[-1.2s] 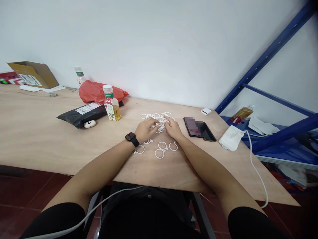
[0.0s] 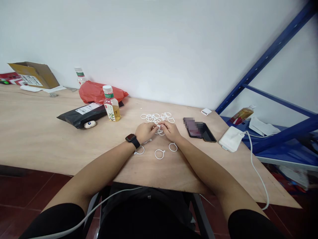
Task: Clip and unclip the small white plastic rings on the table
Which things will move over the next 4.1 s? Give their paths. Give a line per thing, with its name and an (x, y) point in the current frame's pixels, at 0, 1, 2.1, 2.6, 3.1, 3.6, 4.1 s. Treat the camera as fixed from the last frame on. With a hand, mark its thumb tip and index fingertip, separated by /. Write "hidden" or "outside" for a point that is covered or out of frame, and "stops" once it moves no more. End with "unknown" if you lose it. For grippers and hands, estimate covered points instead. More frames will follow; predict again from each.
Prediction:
white plastic ring: (173, 147) (173, 147) (160, 125) (161, 127) (160, 126) (162, 126) hidden
left hand: (158, 127)/(157, 128) (160, 127)/(161, 124) (160, 133)/(162, 128) (160, 132)/(162, 131) (160, 131)/(160, 130) (161, 132)/(164, 129) (148, 137)/(149, 136)

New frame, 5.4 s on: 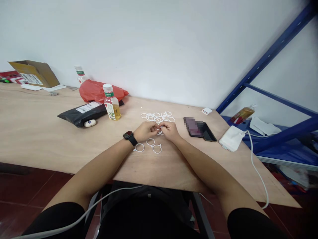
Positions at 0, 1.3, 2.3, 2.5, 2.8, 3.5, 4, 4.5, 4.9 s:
white plastic ring: (157, 149) (157, 149) (157, 149) (157, 149) (158, 136) (158, 126) hidden hidden hidden
white plastic ring: (140, 147) (140, 147) (140, 147) (140, 147) (140, 147) (140, 147) (141, 146) (156, 124) (158, 125)
white plastic ring: (151, 141) (157, 126) (157, 123) hidden hidden hidden hidden hidden hidden
left hand: (159, 131)/(159, 130) (157, 125)/(158, 125) (155, 123)/(156, 120) (158, 144)/(157, 142) (156, 133)/(156, 134) (156, 127)/(155, 128) (150, 120)/(150, 121) (156, 123)/(156, 125) (157, 127)/(158, 126)
right hand: (163, 128)/(158, 128) (159, 127)/(158, 128) (162, 123)/(160, 123) (168, 119)/(166, 118) (160, 126)/(157, 125) (161, 125)/(157, 123) (139, 147)/(138, 148) (157, 123)/(157, 123) (160, 126)/(158, 125)

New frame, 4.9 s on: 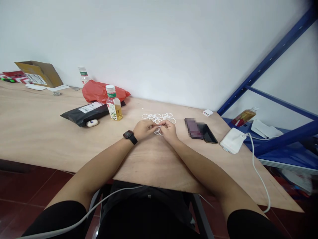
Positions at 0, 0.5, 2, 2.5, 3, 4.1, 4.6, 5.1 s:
left hand: (158, 127)/(159, 127) (152, 123)/(150, 125) (153, 125)/(154, 126) (151, 127)/(147, 128) (148, 128)/(148, 129) (154, 127)/(155, 125) (149, 129)/(143, 129) (154, 124)/(152, 122)
right hand: (161, 127)/(159, 125) (160, 124)/(157, 122) (157, 125)/(154, 124) (157, 127)/(154, 123) (157, 128)/(154, 128) (157, 124)/(155, 124) (168, 125)/(163, 122) (166, 122)/(162, 122)

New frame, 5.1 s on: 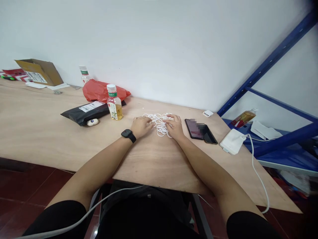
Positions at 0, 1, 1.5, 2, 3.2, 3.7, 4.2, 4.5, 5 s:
left hand: (154, 124)/(152, 122) (158, 126)/(158, 125) (158, 126)/(158, 126) (158, 126)/(158, 127) (152, 126)/(150, 125) (154, 128)/(150, 130) (158, 127)/(158, 127) (157, 128)/(157, 124) (147, 127)/(145, 129)
right hand: (167, 123)/(163, 122) (159, 126)/(158, 126) (160, 126)/(158, 126) (159, 126)/(157, 127) (156, 134)/(152, 135) (159, 127)/(158, 125) (159, 126)/(157, 127) (157, 127)/(155, 126) (168, 125)/(164, 124)

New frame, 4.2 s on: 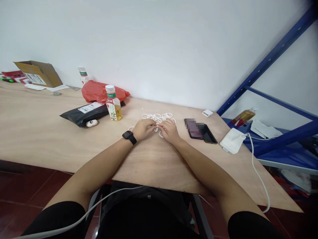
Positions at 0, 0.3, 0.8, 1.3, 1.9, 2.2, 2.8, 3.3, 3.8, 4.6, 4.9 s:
left hand: (157, 127)/(157, 127) (156, 128)/(156, 124) (147, 127)/(145, 129) (153, 130)/(153, 130) (156, 126)/(157, 120) (156, 128)/(159, 122) (157, 126)/(158, 125) (157, 126)/(158, 127) (150, 131)/(147, 132) (160, 130)/(160, 123) (158, 124)/(156, 117)
right hand: (158, 126)/(157, 127) (156, 127)/(154, 127) (167, 125)/(164, 124) (163, 127)/(160, 127) (157, 128)/(155, 124) (160, 124)/(158, 124) (158, 125)/(157, 125) (159, 126)/(157, 127) (164, 128)/(161, 127) (161, 124)/(159, 124) (161, 124)/(160, 119)

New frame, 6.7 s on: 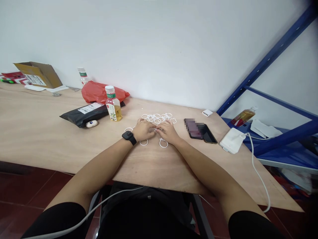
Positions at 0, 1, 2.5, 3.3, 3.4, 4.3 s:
left hand: (155, 132)/(157, 129) (157, 137)/(156, 137) (151, 131)/(150, 131) (157, 128)/(158, 128) (156, 126)/(157, 126) (152, 132)/(154, 134)
right hand: (156, 130)/(155, 130) (160, 137)/(160, 138) (162, 129)/(162, 129) (158, 126)/(157, 127) (158, 126)/(156, 125) (167, 125)/(163, 123)

